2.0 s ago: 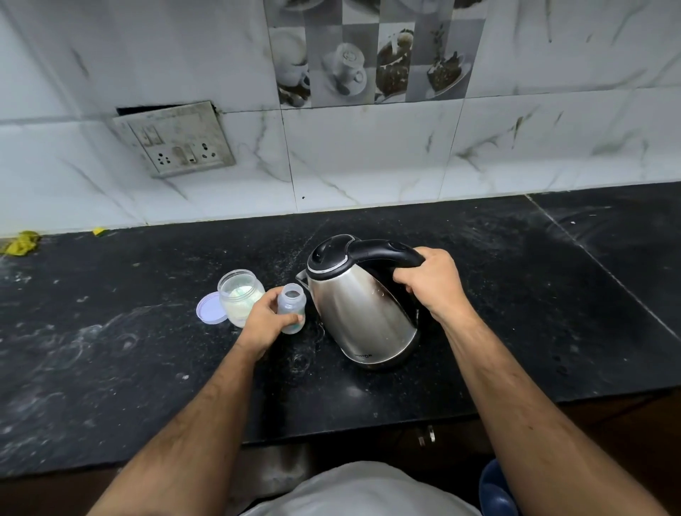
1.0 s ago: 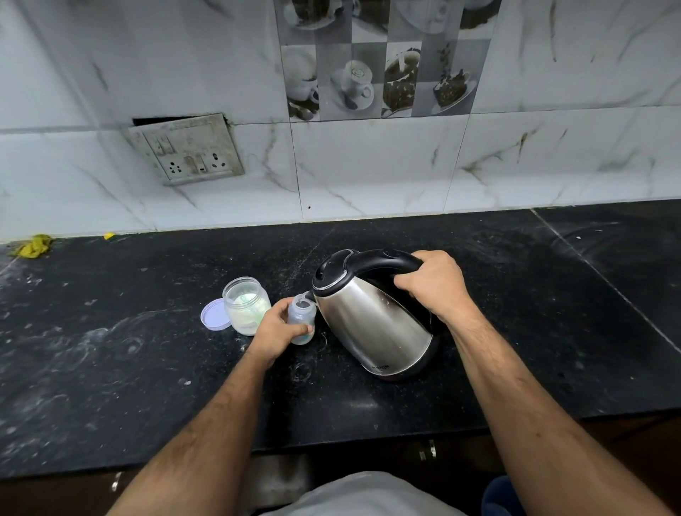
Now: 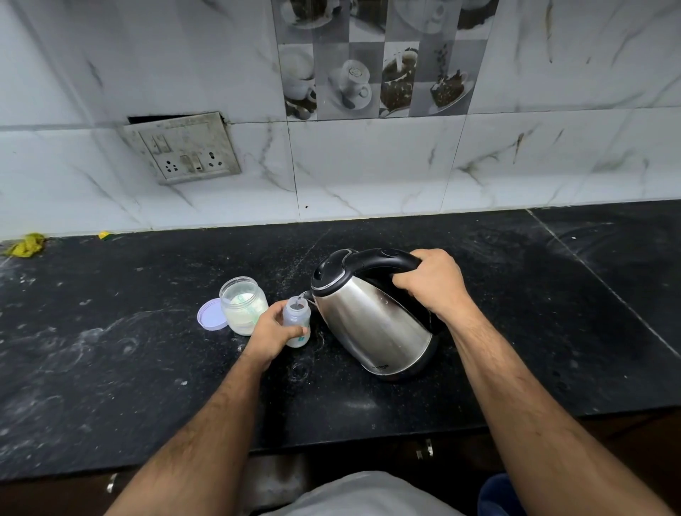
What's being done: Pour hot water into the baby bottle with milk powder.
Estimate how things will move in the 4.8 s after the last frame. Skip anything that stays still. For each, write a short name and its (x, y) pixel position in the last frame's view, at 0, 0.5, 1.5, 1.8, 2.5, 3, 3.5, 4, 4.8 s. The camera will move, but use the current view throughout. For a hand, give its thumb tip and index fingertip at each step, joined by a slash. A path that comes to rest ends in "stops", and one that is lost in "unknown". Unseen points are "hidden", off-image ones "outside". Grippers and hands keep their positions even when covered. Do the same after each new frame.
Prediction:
steel electric kettle: (373, 318) (371, 317) (370, 316) (370, 315) (370, 317) (367, 313) (355, 276) (328, 219) (313, 233)
right hand: (395, 281)/(401, 279) (395, 280)/(399, 277) (394, 278)/(398, 276) (394, 278)/(397, 274) (393, 279)/(396, 275) (394, 280)/(398, 278) (397, 254)/(403, 246) (361, 206)/(371, 200) (345, 229)/(344, 212)

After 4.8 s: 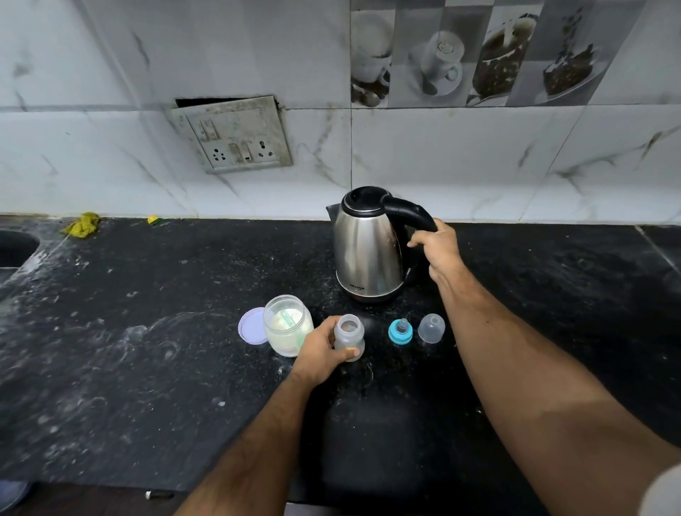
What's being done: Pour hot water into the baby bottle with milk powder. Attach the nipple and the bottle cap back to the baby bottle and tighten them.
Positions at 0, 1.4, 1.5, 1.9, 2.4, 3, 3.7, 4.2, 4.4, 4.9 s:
clear baby bottle: (349, 338) (348, 338) (348, 338) (351, 349) (366, 364) (370, 377) stops
nipple with blue screw ring: (400, 331) (400, 331) (400, 331) (401, 334) (414, 324) (380, 356) (369, 364) stops
left hand: (357, 355)/(351, 325) (357, 356)/(352, 327) (357, 356)/(351, 327) (360, 367)/(352, 337) (376, 382)/(369, 350) (380, 395)/(373, 361) stops
right hand: (411, 248)/(412, 228) (394, 337)/(404, 299) (396, 339)/(401, 303) (404, 342)/(403, 311) (404, 329)/(415, 296) (376, 366)/(372, 333) (376, 373)/(373, 356) (371, 388)/(367, 335) (370, 379)/(372, 355) (371, 378)/(372, 355)

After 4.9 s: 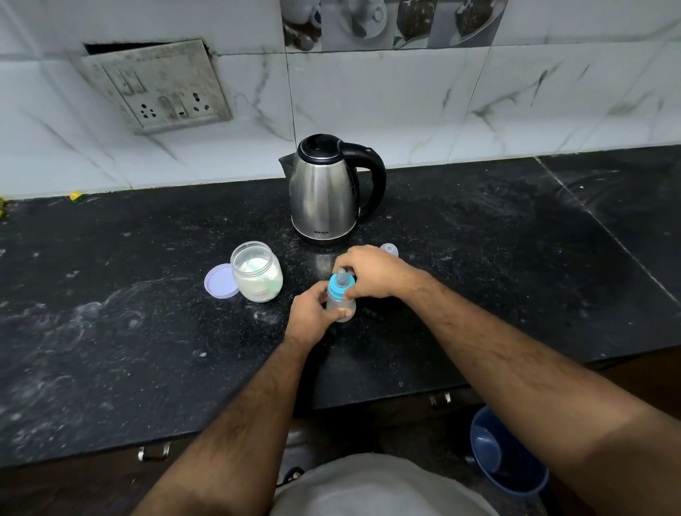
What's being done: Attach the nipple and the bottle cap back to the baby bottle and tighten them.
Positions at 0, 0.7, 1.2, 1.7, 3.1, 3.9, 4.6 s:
left hand: (351, 315)/(342, 291) (349, 315)/(342, 295) (350, 316)/(344, 293) (350, 315)/(343, 292) (347, 313)/(341, 292) (354, 310)/(338, 282) (350, 311)/(333, 280)
right hand: (343, 297)/(341, 279) (331, 298)/(351, 275) (334, 294)/(348, 277) (333, 299)/(341, 282) (332, 295)/(339, 280) (386, 262)/(399, 241) (384, 260)/(392, 248)

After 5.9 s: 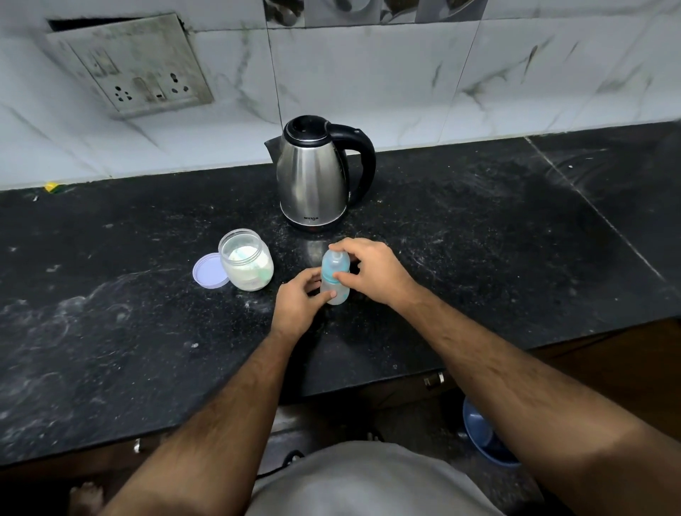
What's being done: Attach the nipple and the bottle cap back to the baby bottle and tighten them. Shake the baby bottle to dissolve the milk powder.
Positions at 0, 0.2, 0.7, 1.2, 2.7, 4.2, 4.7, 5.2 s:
clear baby bottle: (336, 290) (336, 289) (335, 290) (352, 290) (394, 295) (403, 294) (401, 303) (403, 283)
nipple with blue screw ring: (334, 273) (334, 271) (336, 269) (352, 266) (406, 253) (422, 253) (408, 260) (424, 242)
clear bottle cap: (335, 263) (335, 261) (336, 258) (356, 253) (415, 240) (435, 239) (418, 243) (440, 228)
left hand: (335, 296)/(327, 271) (335, 294)/(327, 272) (329, 298)/(316, 266) (328, 325)/(312, 304) (332, 326)/(309, 297) stops
right hand: (337, 275)/(331, 247) (336, 275)/(332, 250) (336, 288)/(338, 234) (344, 287)/(355, 261) (400, 268)/(417, 226) (416, 264)/(437, 226) (404, 273)/(417, 227) (416, 255)/(438, 220)

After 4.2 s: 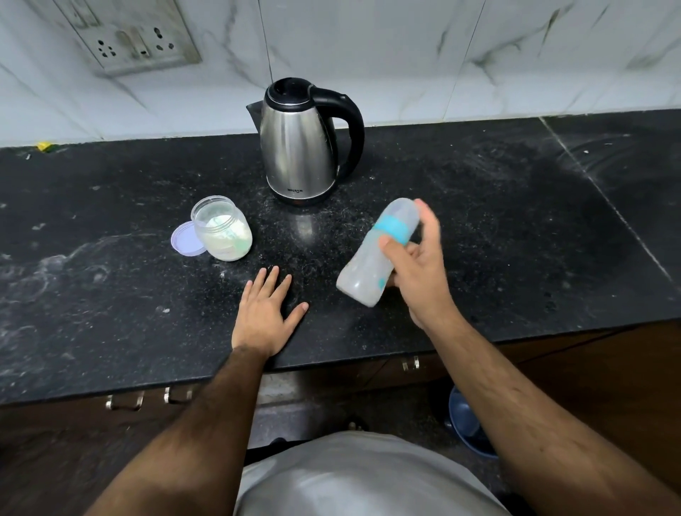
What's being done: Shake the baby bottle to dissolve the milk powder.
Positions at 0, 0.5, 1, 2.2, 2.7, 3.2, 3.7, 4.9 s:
clear baby bottle: (369, 271) (365, 280) (370, 260) (369, 290) (377, 261) (362, 298) (367, 290) (369, 278)
nipple with blue screw ring: (392, 229) (375, 235) (395, 217) (377, 244) (405, 224) (370, 250) (382, 244) (386, 233)
clear bottle cap: (401, 213) (380, 216) (406, 201) (380, 226) (415, 209) (374, 232) (388, 226) (394, 215)
right hand: (383, 240)/(411, 202) (369, 248)/(388, 201) (384, 231)/(413, 195) (373, 256)/(387, 214) (393, 233)/(420, 204) (366, 261)/(380, 217) (374, 258)/(396, 215) (379, 246)/(399, 207)

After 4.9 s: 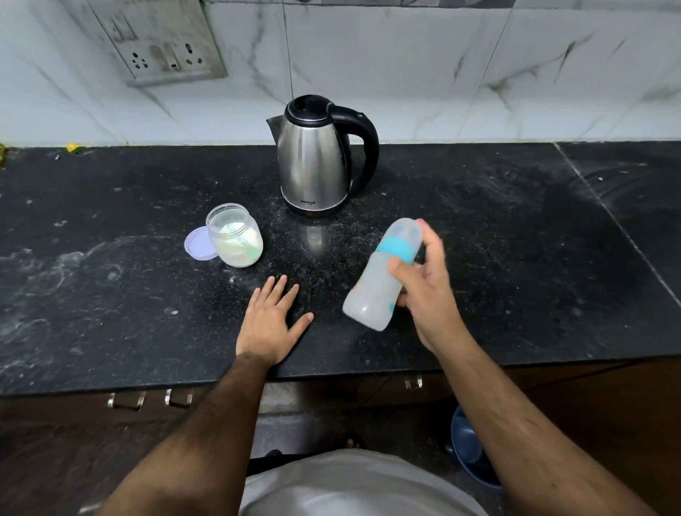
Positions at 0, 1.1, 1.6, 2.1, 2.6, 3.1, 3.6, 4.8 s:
clear baby bottle: (377, 293) (369, 295) (366, 304) (378, 279) (363, 314) (377, 280) (376, 281) (371, 279)
nipple with blue screw ring: (396, 249) (389, 248) (380, 259) (402, 242) (369, 268) (400, 241) (397, 238) (384, 247)
clear bottle cap: (404, 232) (398, 231) (386, 242) (413, 228) (373, 249) (410, 226) (406, 220) (392, 228)
left hand: (310, 311)/(294, 283) (309, 311)/(294, 283) (309, 311)/(294, 283) (310, 312)/(294, 283) (309, 312)/(294, 283) (309, 311)/(294, 283) (309, 312)/(294, 283) (334, 261)/(342, 262)
right hand: (388, 261)/(410, 224) (382, 261)/(404, 222) (373, 269)/(393, 228) (392, 253)/(418, 222) (367, 278)/(382, 233) (391, 252)/(414, 219) (388, 250)/(415, 211) (375, 267)/(375, 243)

